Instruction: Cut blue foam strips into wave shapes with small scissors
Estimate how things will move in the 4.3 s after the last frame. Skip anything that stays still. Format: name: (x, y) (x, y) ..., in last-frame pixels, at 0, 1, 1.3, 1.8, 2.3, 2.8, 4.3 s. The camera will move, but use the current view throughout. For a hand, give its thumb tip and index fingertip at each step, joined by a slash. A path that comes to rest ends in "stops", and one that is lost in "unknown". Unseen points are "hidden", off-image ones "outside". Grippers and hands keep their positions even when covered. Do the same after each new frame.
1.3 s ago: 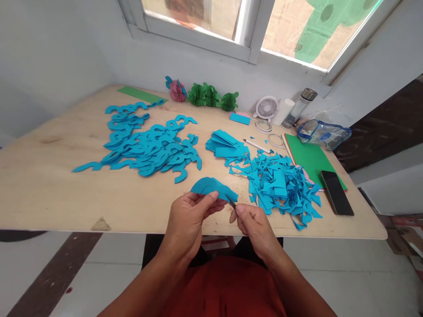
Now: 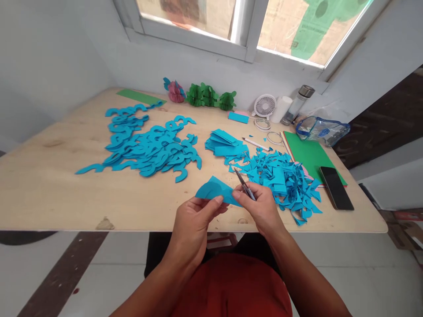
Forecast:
small scissors: (245, 186) (256, 189) (227, 196) (219, 193) (219, 192) (219, 191) (235, 190)
blue foam piece with wavy edge: (217, 190) (209, 187) (204, 180) (205, 177) (205, 177) (205, 177) (214, 191)
left hand: (225, 196)/(223, 198) (217, 190)/(212, 192) (213, 183)/(209, 187) (212, 179)/(208, 184) (213, 179)/(209, 185) (213, 181)/(209, 186) (219, 202)/(217, 209)
right hand: (231, 193)/(234, 199) (262, 183)/(244, 195) (231, 198)/(220, 212) (223, 195)/(213, 213) (221, 195)/(211, 212) (221, 195)/(210, 211) (223, 196)/(229, 204)

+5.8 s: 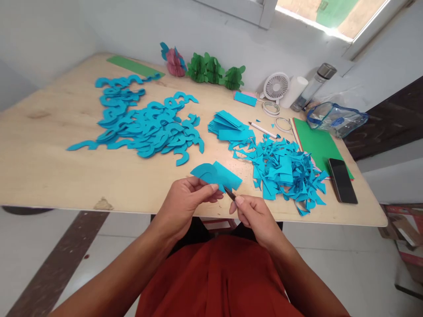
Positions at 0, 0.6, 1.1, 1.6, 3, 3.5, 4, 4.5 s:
small scissors: (231, 195) (231, 196) (232, 197) (232, 198) (244, 193) (257, 181) (257, 191) (262, 200)
blue foam piece with wavy edge: (211, 176) (213, 177) (214, 178) (215, 179) (224, 183) (232, 186) (236, 199) (242, 215)
left hand: (223, 186)/(218, 191) (224, 189)/(219, 194) (222, 191)/(218, 196) (224, 191)/(220, 197) (234, 193)/(229, 198) (240, 195)/(232, 203) (237, 210)/(235, 210) (235, 217)/(229, 231)
right hand: (236, 197)/(231, 216) (234, 196)/(231, 216) (236, 199)/(233, 218) (236, 198)/(233, 221) (233, 205)/(240, 210) (247, 187)/(246, 193) (246, 204)/(252, 212) (250, 215)/(257, 223)

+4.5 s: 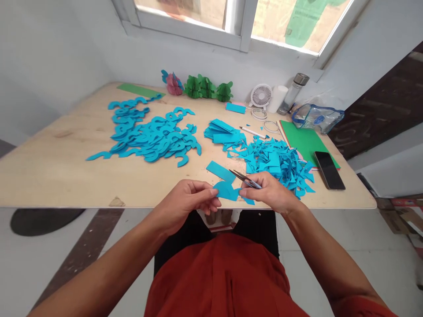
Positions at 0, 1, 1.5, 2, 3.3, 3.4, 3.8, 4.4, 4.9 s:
small scissors: (247, 180) (244, 175) (244, 183) (239, 184) (214, 190) stops
blue foam piece with wavy edge: (231, 192) (226, 175) (224, 186) (220, 187) (212, 170) stops
left hand: (224, 192)/(220, 204) (220, 180)/(221, 187) (214, 195)/(215, 200) (213, 197)/(212, 204) (207, 180)/(208, 186) stops
right hand: (238, 193)/(244, 200) (230, 176)/(234, 186) (228, 186)/(234, 195) (225, 188)/(229, 195) (216, 192)/(207, 206) stops

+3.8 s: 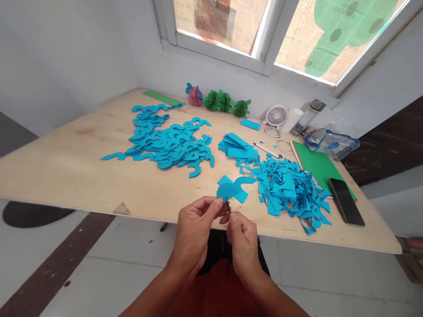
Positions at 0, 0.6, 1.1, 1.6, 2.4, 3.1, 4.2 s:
small scissors: (229, 210) (230, 209) (230, 209) (258, 198) (248, 196) (243, 214) (240, 214)
blue foam piece with wavy edge: (233, 188) (233, 190) (234, 189) (236, 194) (232, 202) stops
right hand: (233, 213)/(220, 228) (232, 213)/(223, 230) (232, 214)/(222, 231) (245, 199)/(241, 202) (235, 199)/(238, 210) (250, 212)/(242, 235) (244, 213)/(239, 236)

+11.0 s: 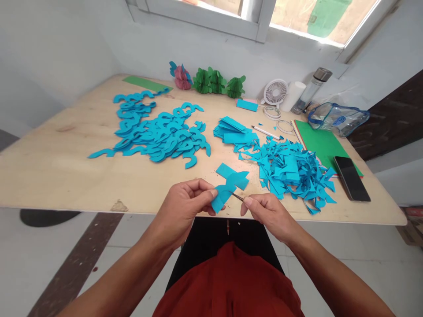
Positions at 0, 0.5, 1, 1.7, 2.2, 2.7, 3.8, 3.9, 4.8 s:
small scissors: (239, 198) (239, 199) (240, 199) (240, 199) (241, 201) (241, 201) (241, 203) (241, 203) (239, 208)
blue foam piece with wavy edge: (228, 188) (228, 189) (228, 190) (225, 190) (226, 193) (229, 193) (231, 195) (231, 195) (227, 199)
left hand: (224, 191)/(218, 199) (223, 192)/(217, 201) (223, 192)/(217, 201) (220, 192)/(215, 200) (221, 195)/(214, 203) (223, 195)/(215, 205) (225, 196)/(217, 203) (225, 197)/(217, 204) (223, 200)/(213, 207)
right hand: (243, 199)/(242, 219) (242, 200)/(243, 220) (243, 201)/(245, 222) (243, 199)/(244, 220) (243, 201)/(247, 222) (243, 199)/(246, 224) (245, 199)/(247, 226) (245, 200)/(248, 226) (243, 205)/(245, 232)

